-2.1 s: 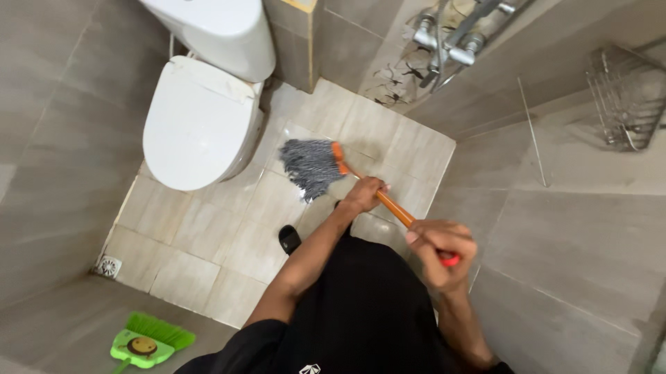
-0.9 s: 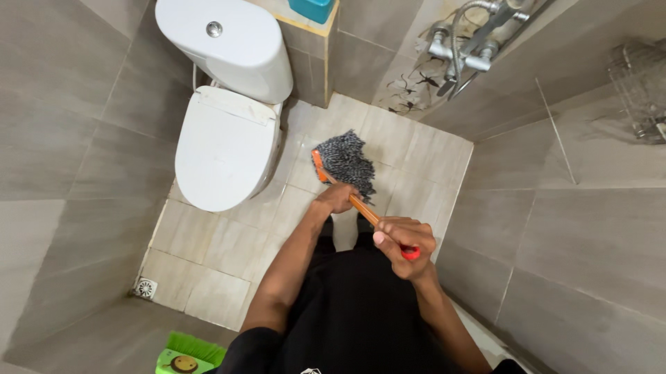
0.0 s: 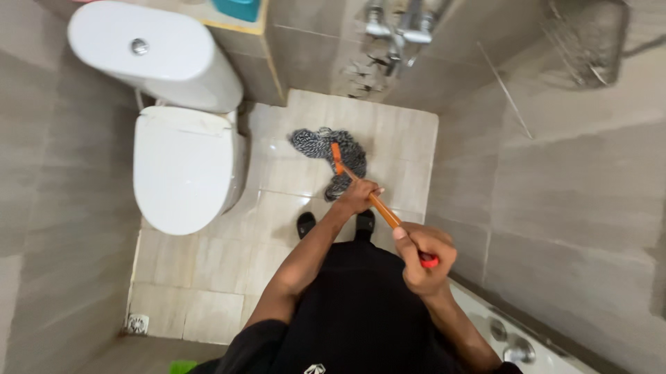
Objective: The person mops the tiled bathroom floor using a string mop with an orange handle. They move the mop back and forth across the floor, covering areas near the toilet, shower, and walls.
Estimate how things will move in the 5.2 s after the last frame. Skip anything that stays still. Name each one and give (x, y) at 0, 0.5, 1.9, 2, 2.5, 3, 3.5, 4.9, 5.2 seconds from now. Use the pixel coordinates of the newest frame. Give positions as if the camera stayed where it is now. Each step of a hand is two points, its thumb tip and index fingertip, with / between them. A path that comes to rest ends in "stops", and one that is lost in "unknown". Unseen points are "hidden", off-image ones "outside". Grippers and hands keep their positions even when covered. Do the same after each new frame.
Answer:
string mop with orange handle: (339, 161) (427, 163) (428, 160) (443, 162) (407, 144) (341, 142) (364, 144) (341, 147) (400, 137)
left hand: (381, 191)/(374, 194) (458, 201)/(448, 200) (440, 201)/(435, 202) (454, 202)/(444, 204) (422, 189)/(418, 191) (383, 179)/(367, 182) (393, 181)/(373, 183) (426, 172)/(422, 174) (463, 173)/(451, 178)
right hand: (401, 229)/(419, 258) (526, 231)/(529, 266) (483, 236)/(501, 265) (489, 237)/(509, 266) (540, 250)/(557, 287) (397, 181)/(412, 206) (407, 207)/(426, 234) (538, 161)/(537, 195) (552, 175)/(546, 212)

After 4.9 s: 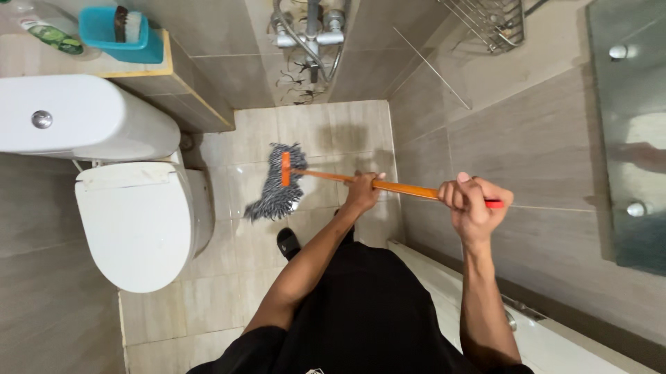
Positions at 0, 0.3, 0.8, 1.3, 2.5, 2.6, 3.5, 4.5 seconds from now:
string mop with orange handle: (288, 170) (343, 155) (319, 169) (241, 174) (398, 162) (387, 166) (251, 179) (422, 152)
left hand: (383, 181)/(380, 183) (417, 179)/(407, 185) (387, 198)/(389, 192) (332, 207)/(327, 198) (448, 208)/(434, 205) (441, 211)/(432, 208) (328, 201)/(330, 193) (454, 196)/(440, 198)
right hand: (466, 176)/(469, 209) (474, 192)/(474, 228) (474, 214)/(480, 242) (394, 217)/(400, 235) (486, 240)/(481, 260) (499, 240)/(494, 261) (391, 214)/(401, 230) (478, 245)/(486, 258)

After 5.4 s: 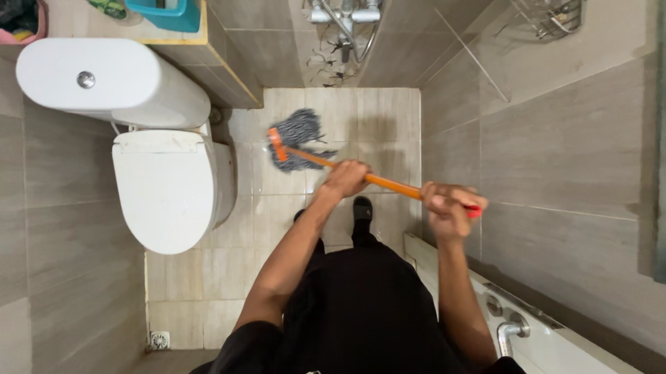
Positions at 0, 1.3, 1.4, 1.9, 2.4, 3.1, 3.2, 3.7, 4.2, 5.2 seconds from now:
string mop with orange handle: (285, 148) (431, 131) (422, 137) (328, 149) (237, 164) (387, 176) (412, 178) (425, 186) (298, 182) (413, 192)
left hand: (366, 178)/(367, 177) (472, 175)/(468, 174) (463, 177)/(467, 174) (409, 182)/(409, 176) (319, 191)/(317, 183) (432, 208)/(437, 193) (460, 213)/(461, 194) (458, 216)/(457, 209) (366, 202)/(370, 193) (471, 221)/(447, 222)
right hand: (441, 202)/(454, 216) (503, 188)/(504, 195) (523, 188)/(514, 205) (490, 191)/(500, 214) (384, 203)/(390, 217) (519, 256)/(523, 270) (542, 256)/(548, 275) (503, 247)/(516, 265) (420, 233)/(440, 235) (541, 297)/(571, 318)

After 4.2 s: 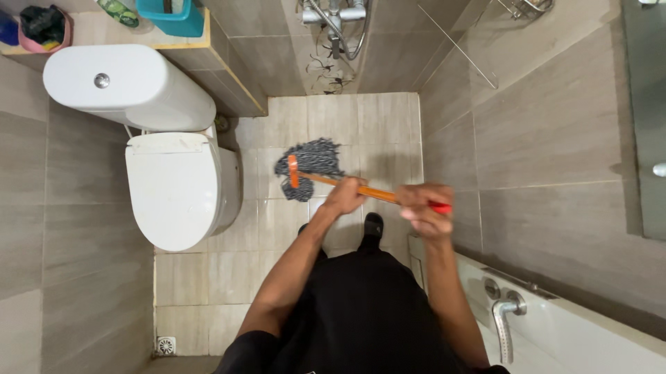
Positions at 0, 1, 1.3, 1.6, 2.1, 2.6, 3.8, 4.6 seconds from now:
string mop with orange handle: (299, 172) (407, 176) (455, 186) (451, 188) (343, 186) (244, 190) (376, 164) (239, 173)
left hand: (364, 195)/(369, 187) (466, 210)/(443, 212) (483, 215)/(470, 212) (482, 214)/(481, 204) (418, 199)/(411, 194) (329, 199)/(326, 197) (429, 196)/(429, 190) (328, 188)/(324, 183)
right hand: (413, 212)/(431, 214) (523, 260)/(553, 280) (519, 238)/(542, 263) (549, 231)/(550, 246) (508, 208)/(510, 218) (390, 209)/(396, 221) (493, 192)/(505, 210) (391, 181)/(394, 192)

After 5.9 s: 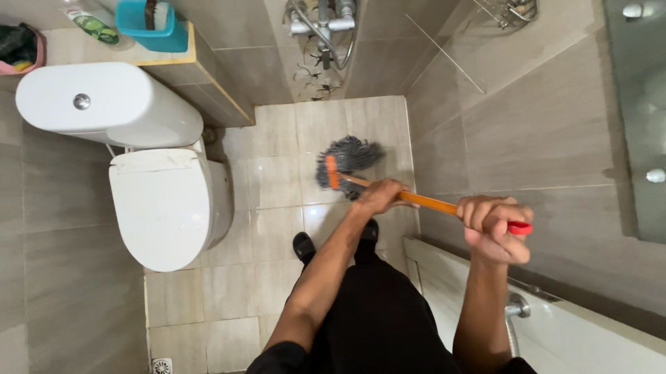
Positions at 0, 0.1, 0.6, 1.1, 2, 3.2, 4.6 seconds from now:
string mop with orange handle: (337, 172) (304, 176) (233, 179) (287, 175) (440, 190) (325, 196) (334, 228)
left hand: (414, 209)/(406, 200) (390, 206)/(382, 198) (310, 199)/(310, 192) (359, 194)/(372, 192) (466, 234)/(446, 234) (271, 254)/(275, 255) (230, 261)/(230, 280)
right hand: (498, 224)/(494, 235) (473, 214)/(473, 225) (337, 199)/(343, 211) (396, 204)/(403, 226) (412, 210)/(413, 206) (303, 223)/(307, 214) (300, 234)/(309, 228)

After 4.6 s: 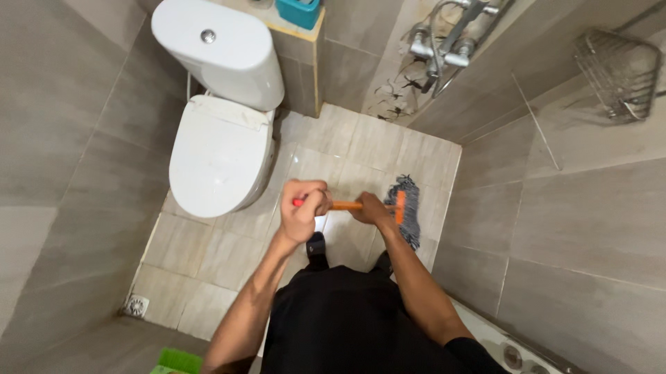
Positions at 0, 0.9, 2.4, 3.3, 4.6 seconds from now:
string mop with orange handle: (400, 208) (304, 196) (214, 206) (386, 169) (219, 193)
left hand: (322, 193)/(316, 211) (244, 226)/(227, 238) (189, 254)/(176, 270) (319, 190)/(317, 206) (128, 243)/(149, 254)
right hand: (349, 210)/(356, 209) (290, 206)/(295, 204) (216, 237)/(211, 229) (360, 190)/(355, 185) (244, 215)/(249, 212)

